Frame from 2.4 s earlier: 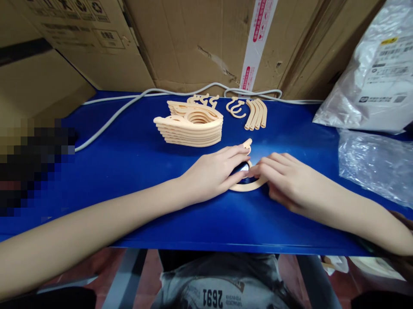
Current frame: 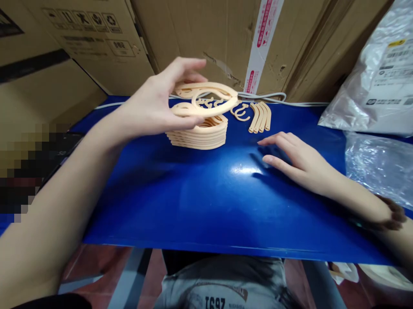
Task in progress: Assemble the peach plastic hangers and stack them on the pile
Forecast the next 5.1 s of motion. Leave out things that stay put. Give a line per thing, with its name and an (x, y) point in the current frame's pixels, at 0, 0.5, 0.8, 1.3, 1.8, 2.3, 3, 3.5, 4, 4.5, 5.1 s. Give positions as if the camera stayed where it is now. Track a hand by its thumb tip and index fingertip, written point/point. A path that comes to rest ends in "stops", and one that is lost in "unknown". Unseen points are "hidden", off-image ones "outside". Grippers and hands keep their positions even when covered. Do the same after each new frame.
folded peach plastic hanger: (203, 100) (199, 113) (199, 113) (200, 115) stops
curved peach hanger arm: (264, 118) (264, 118) (264, 118) (264, 118) (264, 118) (264, 118) (264, 118) (264, 118) (264, 118) (264, 118) (275, 140)
curved peach hanger arm: (268, 117) (268, 117) (268, 117) (268, 117) (268, 117) (268, 117) (268, 117) (268, 117) (268, 117) (268, 117) (284, 127)
left hand: (205, 121)/(208, 63) (197, 128)/(207, 93) (197, 126)/(205, 94) (201, 126)/(205, 99) (201, 130)/(204, 98) (189, 134)/(191, 97) (188, 132)/(188, 101) (183, 138)/(187, 95) (227, 125)/(221, 70) (254, 196)/(260, 169) (258, 195)/(262, 155)
right hand: (264, 158)/(259, 150) (258, 169)/(250, 149) (258, 169)/(251, 149) (259, 169)/(251, 149) (259, 169)/(251, 149) (259, 169)/(251, 150) (258, 169)/(250, 151) (259, 169)/(251, 151) (259, 170)/(251, 151) (273, 130)/(268, 122) (274, 160)/(273, 155)

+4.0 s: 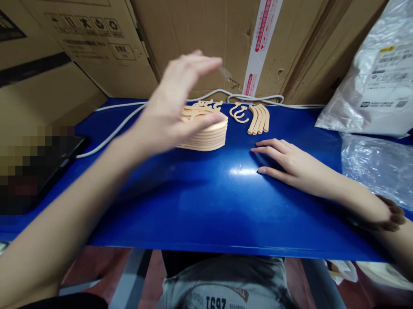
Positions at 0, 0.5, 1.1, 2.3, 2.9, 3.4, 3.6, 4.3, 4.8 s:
curved peach hanger arm: (263, 118) (263, 118) (273, 142) (252, 169) (255, 162) (234, 189) (234, 179) (238, 161) (246, 162)
curved peach hanger arm: (267, 118) (267, 118) (281, 128) (260, 172) (260, 173) (257, 182) stops
peach hanger hook: (240, 116) (240, 116) (240, 116) (240, 116) (239, 110) (269, 135) stops
left hand: (226, 127)/(220, 74) (253, 196)/(259, 169) (257, 195)/(261, 156) (257, 201)/(265, 167) (264, 194)/(258, 181) (250, 176)/(231, 174) (244, 178)/(232, 174) (239, 165)/(231, 172) (245, 166)/(241, 166)
right hand: (258, 170)/(250, 152) (270, 131)/(266, 124) (272, 160)/(271, 155) (262, 125)/(257, 124) (245, 98)/(245, 103) (253, 147)/(254, 151) (255, 143)/(256, 148) (260, 144)/(262, 124) (262, 146)/(257, 125)

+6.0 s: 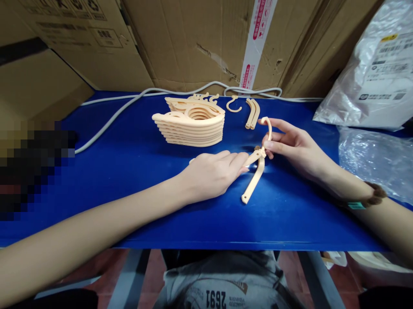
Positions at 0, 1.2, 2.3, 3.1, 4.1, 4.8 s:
curved peach hanger arm: (247, 161) (247, 161) (230, 166) (221, 174) stops
curved peach hanger arm: (256, 178) (256, 178) (256, 179) (256, 157) (259, 163) (266, 162)
peach hanger hook: (268, 132) (270, 132) (256, 132) (249, 135) (246, 135) (247, 140)
left hand: (248, 169)/(244, 160) (244, 168)/(240, 161) (246, 163)/(244, 160) (247, 162)/(242, 160) (245, 156)/(241, 155) (248, 155)/(247, 158)
right hand: (262, 145)/(256, 123) (261, 146)/(259, 117) (251, 160)/(257, 166) (254, 157)/(247, 157) (257, 155)/(253, 161) (250, 164)/(253, 164)

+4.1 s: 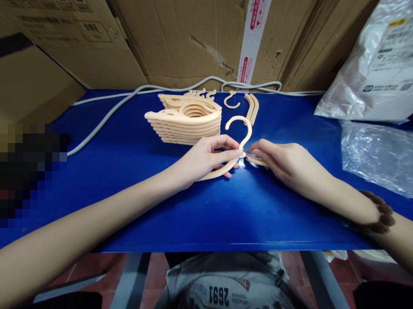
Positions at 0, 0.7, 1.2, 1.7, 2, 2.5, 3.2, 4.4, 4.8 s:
curved peach hanger arm: (219, 172) (220, 173) (219, 174) (219, 174) (219, 174) (219, 175) (219, 174) (209, 165) (219, 173)
curved peach hanger arm: (259, 161) (267, 159) (266, 161) (266, 164) (266, 165) (266, 168) (268, 168) (267, 149) (270, 139)
peach hanger hook: (245, 132) (247, 137) (246, 137) (245, 135) (245, 136) (248, 139) (244, 135) (250, 139) (255, 142)
left hand: (244, 153)/(240, 153) (247, 153)/(247, 156) (247, 158)/(244, 159) (247, 159)/(240, 158) (246, 160)/(239, 161) (245, 164)/(238, 164) (250, 163)/(237, 162) (239, 170)/(228, 171) (248, 181)/(231, 179)
right hand: (257, 153)/(253, 158) (250, 163)/(253, 162) (250, 165)/(253, 164) (250, 167)/(253, 167) (249, 168)/(251, 166) (248, 171)/(249, 169) (247, 168)/(250, 169) (249, 163)/(260, 150) (256, 155)/(257, 148)

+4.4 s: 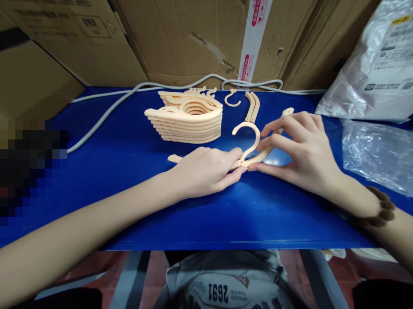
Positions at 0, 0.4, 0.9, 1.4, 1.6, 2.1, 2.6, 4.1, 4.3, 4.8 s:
curved peach hanger arm: (210, 163) (219, 172) (247, 173) (251, 173) (251, 173) (249, 170) (249, 172) (247, 175) (247, 175) (253, 171)
curved peach hanger arm: (268, 148) (271, 137) (260, 128) (256, 129) (255, 132) (256, 138) (248, 141) (247, 141) (247, 141) (252, 138)
peach hanger hook: (251, 137) (256, 140) (252, 137) (256, 141) (254, 143) (252, 146) (249, 150) (247, 150) (248, 150) (253, 147)
small peach hanger end piece: hidden hidden hidden hidden hidden hidden hidden (228, 111) (229, 101) (265, 125)
small peach hanger end piece: (210, 93) (210, 93) (210, 93) (210, 93) (210, 93) (210, 93) hidden (237, 108) (231, 101) (231, 101)
left hand: (240, 169)/(229, 169) (249, 179)/(232, 178) (250, 175)/(243, 169) (249, 171)/(242, 171) (248, 172)/(244, 171) (262, 141)/(258, 130) (212, 98)/(206, 90) (243, 109)/(237, 105) (256, 86)/(250, 78) (234, 140)/(224, 144)
right hand: (250, 162)/(261, 149) (258, 153)/(258, 146) (261, 151)/(254, 147) (268, 146)/(257, 146) (269, 145)/(257, 147) (265, 144)/(255, 144) (264, 148)/(253, 148) (259, 152)/(251, 150) (259, 153)/(251, 150) (265, 145)/(257, 145)

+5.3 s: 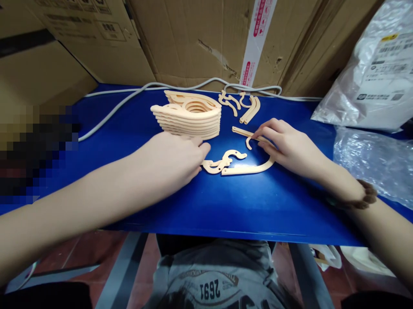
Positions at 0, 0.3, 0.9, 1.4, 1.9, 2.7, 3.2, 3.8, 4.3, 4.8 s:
curved peach hanger arm: (250, 170) (247, 170) (254, 160) (255, 155) (258, 149) (255, 150) (252, 157) (248, 162) stops
curved peach hanger arm: (249, 134) (252, 135) (256, 135) (271, 123) (274, 123) (273, 123) (267, 123) (264, 126) (265, 127) (263, 129)
peach hanger hook: (249, 142) (249, 141) (253, 139) (266, 130) (269, 128) (268, 131) (264, 132) (261, 135) stops
small peach hanger end piece: (232, 155) (240, 155) (237, 157) (232, 154) (233, 155) (225, 149) (231, 152) (228, 158) stops
small peach hanger end piece: (215, 167) (219, 166) (228, 165) (227, 169) (223, 186) hidden hidden hidden hidden hidden
left hand: (194, 158)/(193, 164) (219, 166)/(228, 159) (228, 159)/(232, 155) (231, 162)/(222, 161) (232, 187)/(225, 177) (228, 148)/(224, 152) (227, 151)/(226, 160) (230, 162)/(225, 161) (233, 164)/(225, 156) (232, 163)/(220, 155)
right hand: (260, 142)/(253, 141) (250, 154)/(247, 157) (247, 165)/(246, 166) (252, 158)/(253, 159) (249, 155)/(251, 147) (248, 154)/(245, 152) (246, 161)/(239, 155) (244, 165)/(238, 159) (245, 164)/(238, 156) (243, 165)/(234, 156)

